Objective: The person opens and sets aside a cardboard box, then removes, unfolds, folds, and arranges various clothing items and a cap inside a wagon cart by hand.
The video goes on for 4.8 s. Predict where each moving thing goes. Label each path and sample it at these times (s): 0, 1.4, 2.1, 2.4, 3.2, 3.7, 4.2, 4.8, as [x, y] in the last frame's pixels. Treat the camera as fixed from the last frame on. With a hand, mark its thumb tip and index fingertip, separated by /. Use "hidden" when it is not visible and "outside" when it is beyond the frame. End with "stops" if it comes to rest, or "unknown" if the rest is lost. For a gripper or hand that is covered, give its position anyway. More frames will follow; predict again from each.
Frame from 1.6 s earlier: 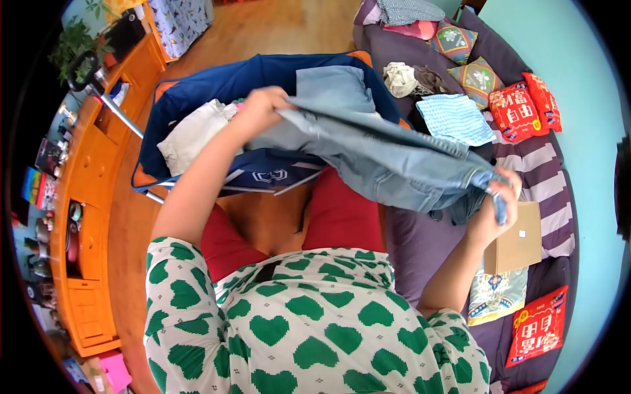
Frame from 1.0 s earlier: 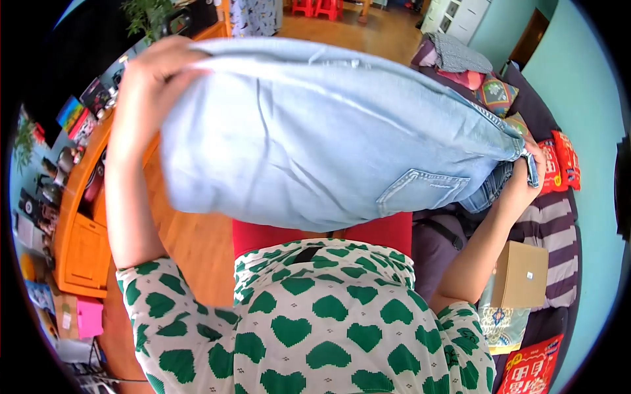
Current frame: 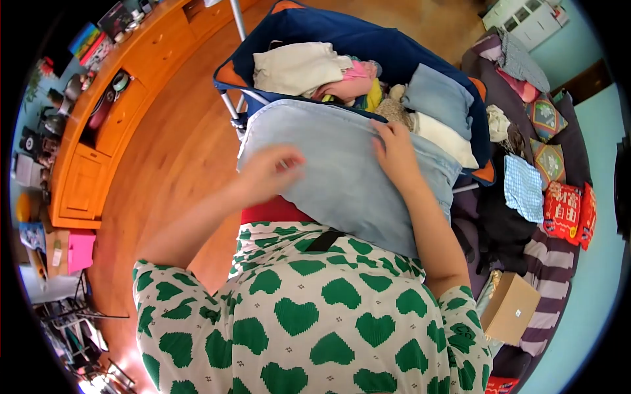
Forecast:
light blue jeans: [350, 177] [415, 112] [426, 121] [401, 115] [316, 39] [260, 209] [265, 172] [279, 177]
left hand: [296, 176]/[300, 158] [314, 90]/[354, 96] [363, 74]/[405, 94] outside/[368, 20] [103, 43]/outside [172, 200]/[183, 187] [264, 179]/[261, 149] [246, 167]/[232, 158]
right hand: [377, 142]/[376, 124] [477, 37]/[459, 39] [530, 4]/[507, 8] [523, 36]/[514, 39] [555, 83]/[558, 42] [359, 177]/[355, 160] [271, 185]/[272, 147] [307, 190]/[320, 153]

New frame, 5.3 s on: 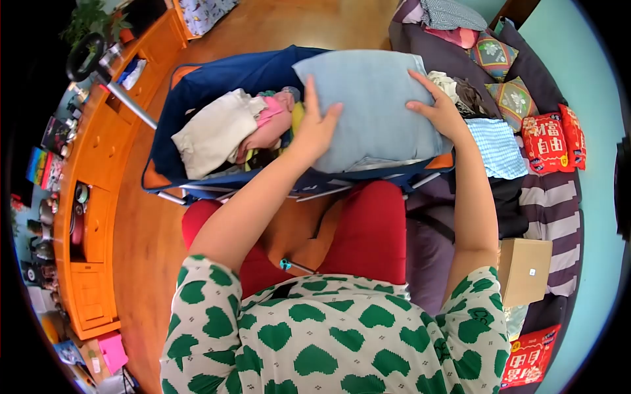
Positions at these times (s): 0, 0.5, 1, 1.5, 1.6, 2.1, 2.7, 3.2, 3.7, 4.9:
light blue jeans: [373, 110] [386, 135] stops
white trousers: [217, 131] [217, 131] [217, 131] [217, 131] [217, 131] [223, 126] [210, 110] [244, 68] [508, 128] [282, 231]
left hand: [340, 112]/[308, 80] [371, 169]/[371, 123] [383, 170]/[391, 135] [211, 114]/[214, 109] [194, 114]/[200, 110] [173, 123]/[176, 117] [175, 110]/[175, 94] [154, 1]/outside unknown
right hand: [408, 113]/[408, 80] [419, 149]/[415, 137] [412, 154]/[412, 140] [306, 138]/[300, 133] [282, 138]/[276, 132] [238, 146]/[218, 141] [212, 85]/[205, 81] [322, 123]/[348, 114] [450, 182]/[430, 155] [361, 248]/[362, 249]

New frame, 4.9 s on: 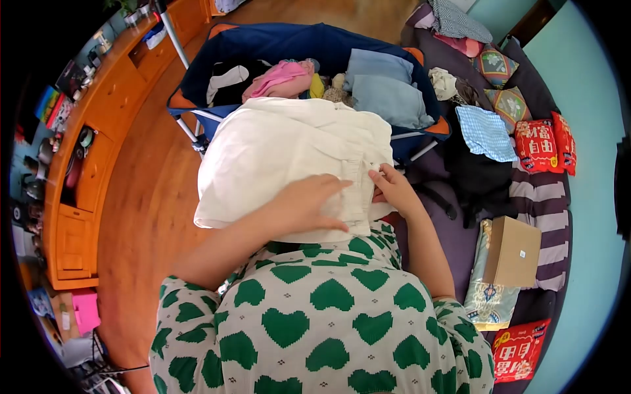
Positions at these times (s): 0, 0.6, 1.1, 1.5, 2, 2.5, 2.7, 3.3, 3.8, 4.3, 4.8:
white trousers: [294, 163] [305, 144] [294, 160] [295, 157] [264, 157] [244, 163] [249, 161] [351, 70] [390, 104] stops
left hand: [339, 223]/[345, 186] [365, 174]/[368, 148] [361, 179]/[363, 165] [382, 175]/[379, 138] [188, 130]/[208, 128] [198, 157]/[211, 159] [206, 157]/[210, 156] [333, 34]/[337, 15] [399, 121]/[412, 98] [397, 123]/[410, 100] [365, 122]/[370, 93]
right hand: [370, 173]/[369, 179] [394, 116]/[385, 108] [395, 152]/[392, 151] [410, 157]/[382, 153] [276, 113]/[266, 112] [261, 134]/[263, 117] [289, 129]/[279, 137] [372, 86]/[365, 82] [418, 122]/[417, 113] [413, 124]/[414, 110] [413, 117]/[410, 108]

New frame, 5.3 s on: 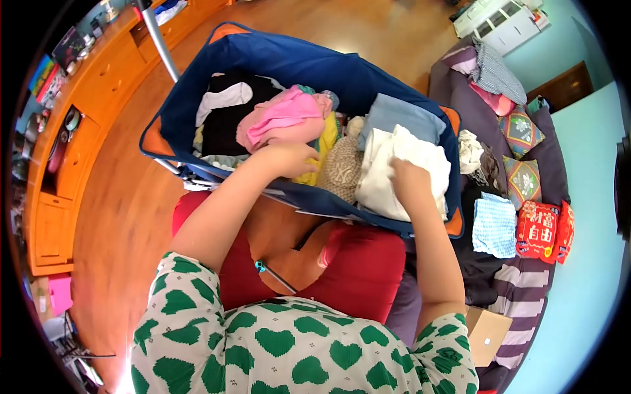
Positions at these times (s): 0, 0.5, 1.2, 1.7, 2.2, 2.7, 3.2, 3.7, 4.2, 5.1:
bright pink cloth: [284, 113] [280, 111] [325, 149] [316, 163] [301, 146] [297, 138] [318, 165] [507, 161] [491, 163] [491, 163]
dusty pink garment: [296, 131] [296, 131] [296, 131] [296, 131] [296, 131] [296, 131] [296, 131] [296, 131] [296, 131] [283, 117]
left hand: [313, 171]/[316, 162] [238, 107]/[240, 100] [305, 117]/[324, 124] [303, 124]/[309, 120] [262, 101]/[282, 102] [267, 104]/[291, 105] [310, 108]/[326, 111] [352, 151]/[355, 152] [243, 115]/[249, 112] [241, 115]/[243, 110]
right hand: [393, 177]/[394, 169] [282, 117]/[282, 107] [347, 141]/[340, 116] [339, 153]/[329, 134] [370, 150]/[342, 130] [348, 141]/[336, 135] [343, 168]/[344, 148] [507, 169]/[508, 173] [308, 154]/[298, 143] [290, 146]/[281, 142]

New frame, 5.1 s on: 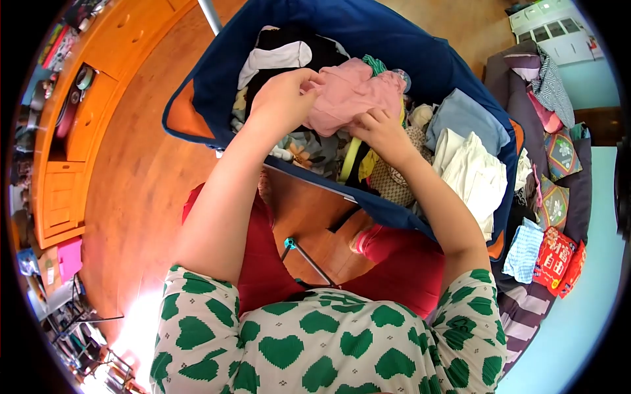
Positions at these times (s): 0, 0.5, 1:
dusty pink garment: [355, 96] [362, 96] [379, 103]
black cap with lime trim: [355, 161] [375, 166] [361, 162]
left hand: [317, 93]/[318, 85] [339, 129]/[346, 106] [352, 129]/[349, 84]
right hand: [366, 137]/[355, 130] [384, 139]/[373, 134] [403, 111]/[400, 108]

